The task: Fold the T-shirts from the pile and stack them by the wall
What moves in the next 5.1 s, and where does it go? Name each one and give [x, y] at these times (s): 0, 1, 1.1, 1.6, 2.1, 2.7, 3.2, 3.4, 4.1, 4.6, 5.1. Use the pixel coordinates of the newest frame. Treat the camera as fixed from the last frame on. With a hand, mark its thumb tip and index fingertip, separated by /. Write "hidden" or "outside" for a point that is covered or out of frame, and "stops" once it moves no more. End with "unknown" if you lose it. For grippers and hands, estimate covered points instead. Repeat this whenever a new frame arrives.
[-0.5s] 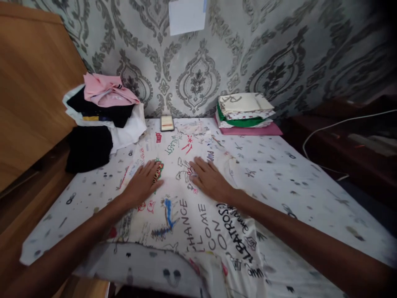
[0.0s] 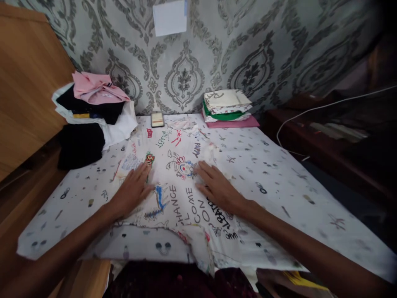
white T-shirt with colorful doodles: [169, 175] [169, 175] [169, 175] [167, 178] [165, 177] [168, 177] [168, 176] [167, 176] [170, 160] stops
left hand: [149, 184]/[148, 167] [163, 243]/[180, 229] [155, 240]/[173, 229] [195, 268]/[215, 244] [195, 267]/[207, 268] [203, 231]/[204, 235] [140, 225]/[150, 216] [113, 213]/[120, 211] [128, 165]/[123, 164] [134, 163]/[126, 162] [129, 163]/[124, 162]
right hand: [197, 184]/[192, 171] [236, 293]/[216, 258] [241, 278]/[219, 255] [235, 250]/[215, 236] [235, 198]/[228, 180] [224, 259]/[208, 235] [227, 225]/[215, 224] [222, 214]/[212, 214] [231, 161]/[227, 160] [208, 152]/[211, 146] [204, 140]/[207, 143]

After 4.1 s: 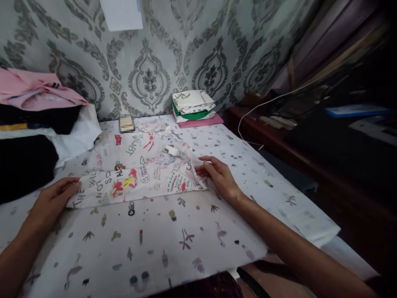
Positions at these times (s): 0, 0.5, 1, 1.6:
left hand: [85, 183]/[82, 182] [93, 179]/[85, 178] [88, 180]/[84, 179] [161, 141]/[159, 134]
right hand: [201, 160]/[198, 158] [180, 153]/[183, 146] [175, 140]/[178, 143] [175, 141]/[175, 142]

